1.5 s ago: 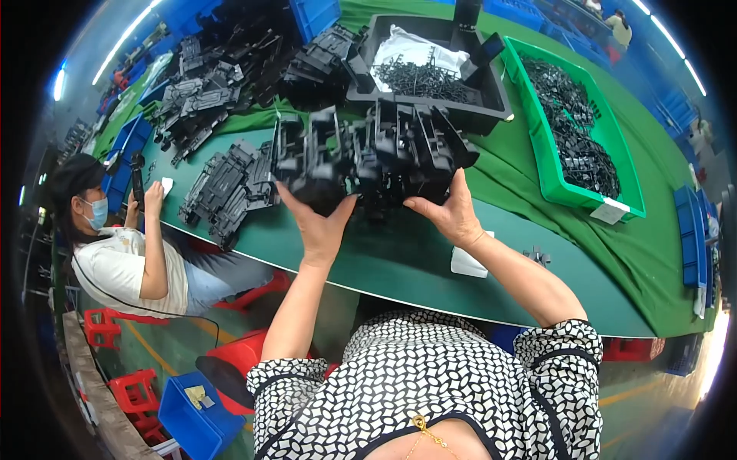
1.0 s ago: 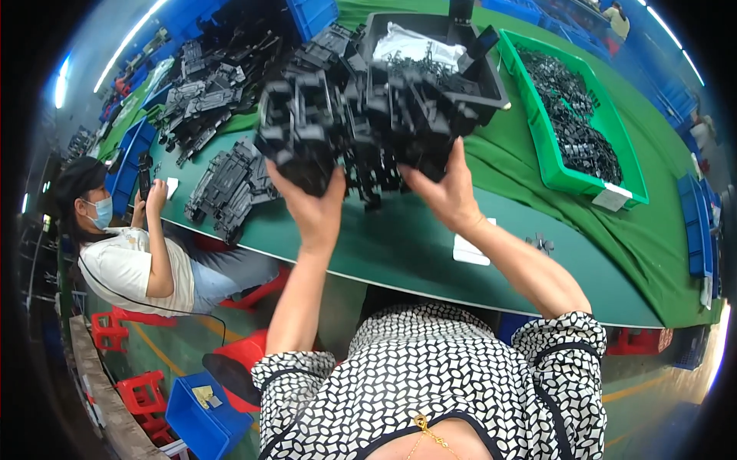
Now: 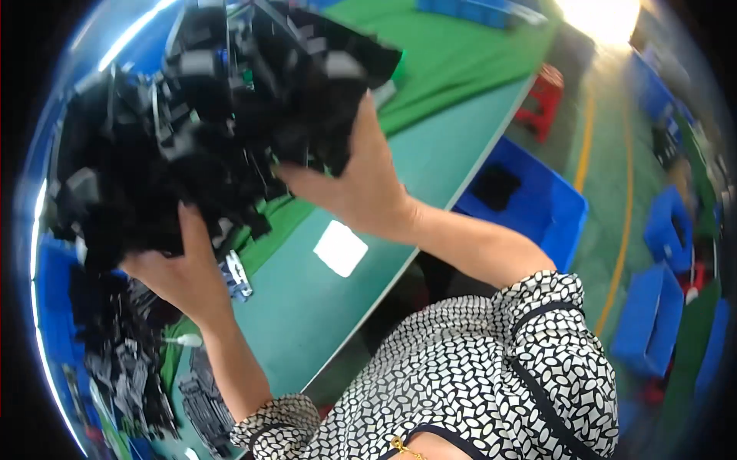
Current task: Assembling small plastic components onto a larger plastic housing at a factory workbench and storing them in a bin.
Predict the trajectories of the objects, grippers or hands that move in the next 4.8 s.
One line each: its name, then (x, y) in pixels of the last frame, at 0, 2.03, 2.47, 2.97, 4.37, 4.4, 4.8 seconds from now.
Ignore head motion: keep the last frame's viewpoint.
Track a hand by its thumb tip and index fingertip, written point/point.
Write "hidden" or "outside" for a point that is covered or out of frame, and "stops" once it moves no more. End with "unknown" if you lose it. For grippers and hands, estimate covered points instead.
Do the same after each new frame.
stack of black plastic housings: (213, 132) (489, 210) (480, 212) stops
left hand: (179, 197)/(120, 212) (474, 231)/(466, 235) (471, 229)/(466, 240) (466, 230)/(460, 244) (454, 228)/(451, 236) (454, 228)/(450, 236) (466, 224)/(450, 220)
right hand: (278, 175)/(325, 88) (497, 213)/(498, 202) (483, 212)/(479, 201) (472, 217)/(470, 207) (496, 222)/(492, 228) (497, 223)/(493, 230) (495, 233)/(486, 239)

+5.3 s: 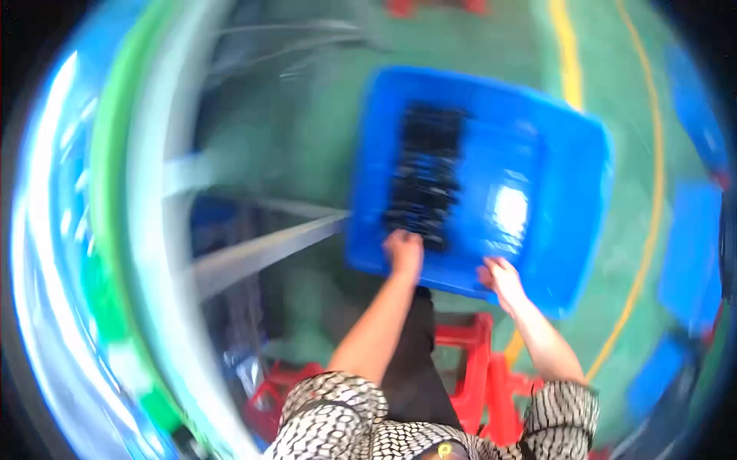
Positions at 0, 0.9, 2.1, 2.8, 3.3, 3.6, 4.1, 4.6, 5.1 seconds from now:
blue-wrapped metal cutters: hidden outside (225, 454) outside outside outside stops
left hand: (419, 236)/(417, 235) outside (233, 455)/(228, 448) outside outside outside outside outside outside

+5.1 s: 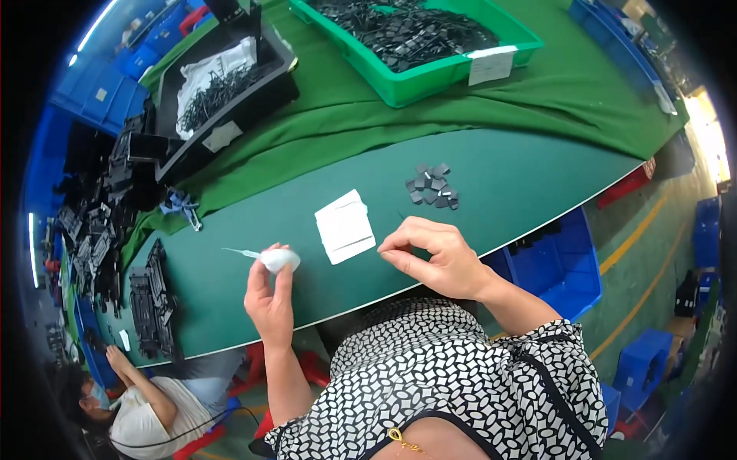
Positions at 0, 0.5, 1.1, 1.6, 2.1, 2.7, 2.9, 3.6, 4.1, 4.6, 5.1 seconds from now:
small white glue bottle: (278, 260) (209, 231) stops
black plastic sprue with tabs: hidden hidden (426, 37) (374, 209) (402, 247) (432, 249) (437, 236) (412, 218) (385, 205) (395, 212) (390, 221)
left hand: (283, 265)/(272, 248) (216, 230)/(213, 225) (223, 287)/(213, 277) (393, 221)/(406, 222) (408, 263)/(419, 277) (439, 282)/(439, 285) (449, 259)/(451, 271) (425, 232)/(430, 241) (382, 205)/(397, 233) (388, 204)/(400, 237) (381, 194)/(387, 228)
right hand: (395, 258)/(391, 252) (444, 190)/(442, 182) (437, 40)/(433, 37) (407, 217)/(409, 209) (428, 268)/(417, 286) (454, 269)/(439, 289) (466, 238)/(459, 268) (443, 187)/(435, 221) (420, 188)/(421, 218) (409, 189)/(412, 226) (433, 177)/(429, 205)

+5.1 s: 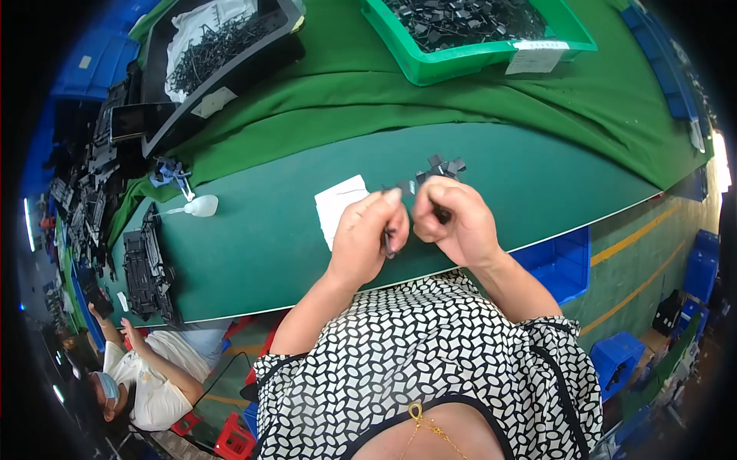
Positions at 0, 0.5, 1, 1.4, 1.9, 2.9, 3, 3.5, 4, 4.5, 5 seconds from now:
black plastic sprue with tabs: (390, 219) (403, 222) (270, 123) hidden hidden hidden hidden hidden hidden hidden hidden
black plastic sprue with tabs: hidden hidden hidden hidden (466, 28) (401, 226) (399, 233) (388, 227) (380, 228) (383, 211) (390, 216)
left hand: (384, 189)/(387, 225) (395, 187)/(405, 234) (246, 87)/(269, 106) (187, 50)/(210, 41) (298, 69)/(332, 53) (399, 185)/(406, 213) (395, 189)/(402, 215) (375, 176)/(373, 209) (355, 185)/(370, 227) (381, 180)/(390, 215) (388, 207)/(400, 230)
right hand: (443, 177)/(434, 209) (419, 191)/(425, 221) (455, 153)/(444, 173) (441, 166)/(463, 173) (478, 32)/(469, 23) (413, 174)/(415, 206) (405, 182)/(409, 213) (408, 177)/(399, 213) (421, 176)/(419, 213) (397, 191)/(392, 223) (403, 199)/(393, 230)

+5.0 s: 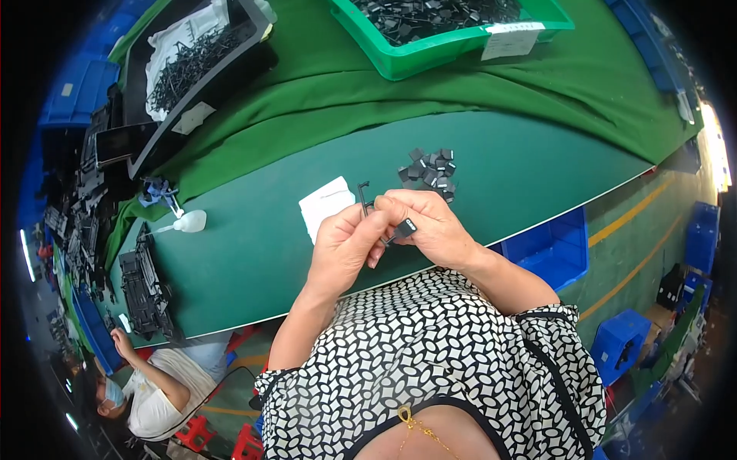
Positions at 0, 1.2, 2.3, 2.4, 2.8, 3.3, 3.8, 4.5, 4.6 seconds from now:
black plastic sprue with tabs: (375, 216) (366, 196) hidden hidden hidden hidden hidden hidden hidden
black plastic sprue with tabs: hidden hidden hidden hidden outside outside (354, 152) (366, 235) (365, 234)
left hand: (372, 208)/(388, 230) (377, 204)/(382, 232) (237, 127)/(249, 145) (243, 141)/(255, 159) (253, 196)/(266, 215) (316, 177)/(329, 202) (357, 152)/(373, 165) (353, 208)/(370, 243) (349, 207)/(364, 245)
right hand: (386, 198)/(379, 230) (395, 192)/(396, 225) outside outside outside outside (379, 170)/(369, 140) (386, 201)/(402, 234) (388, 200)/(405, 233)

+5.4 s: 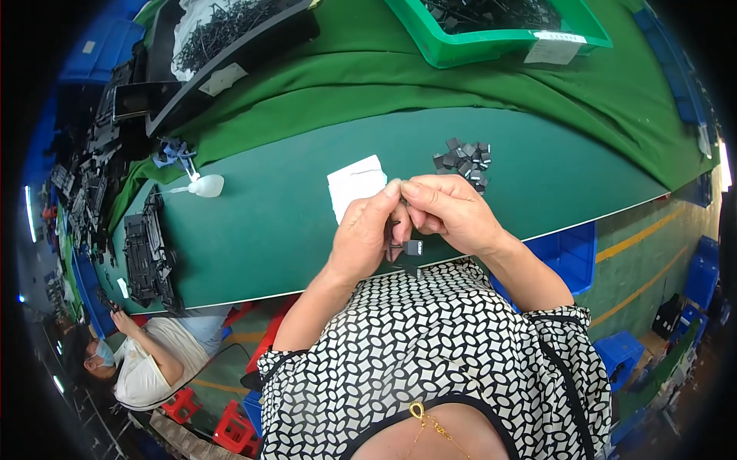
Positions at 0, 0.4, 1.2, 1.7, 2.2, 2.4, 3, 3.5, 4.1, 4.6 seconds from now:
black plastic sprue with tabs: (396, 230) (365, 219) (365, 194) (359, 207) (359, 187) (377, 196) (374, 206) (301, 106) hidden hidden
left hand: (387, 180)/(400, 234) (340, 158)/(352, 209) (357, 191)/(366, 212) (346, 175)/(358, 210) (355, 166)/(374, 207) (380, 177)/(384, 219) (400, 219)/(398, 238) (326, 99)/(320, 147) (246, 66)/(264, 61) (289, 160)/(305, 163)
right hand: (412, 185)/(422, 221) (421, 192)/(415, 222) (396, 196)/(386, 217) (408, 219)/(410, 244) (423, 202)/(421, 228) (411, 202)/(401, 229) (411, 198)/(415, 233) (481, 155)/(482, 158) (482, 149)/(502, 154) (488, 8)/outside

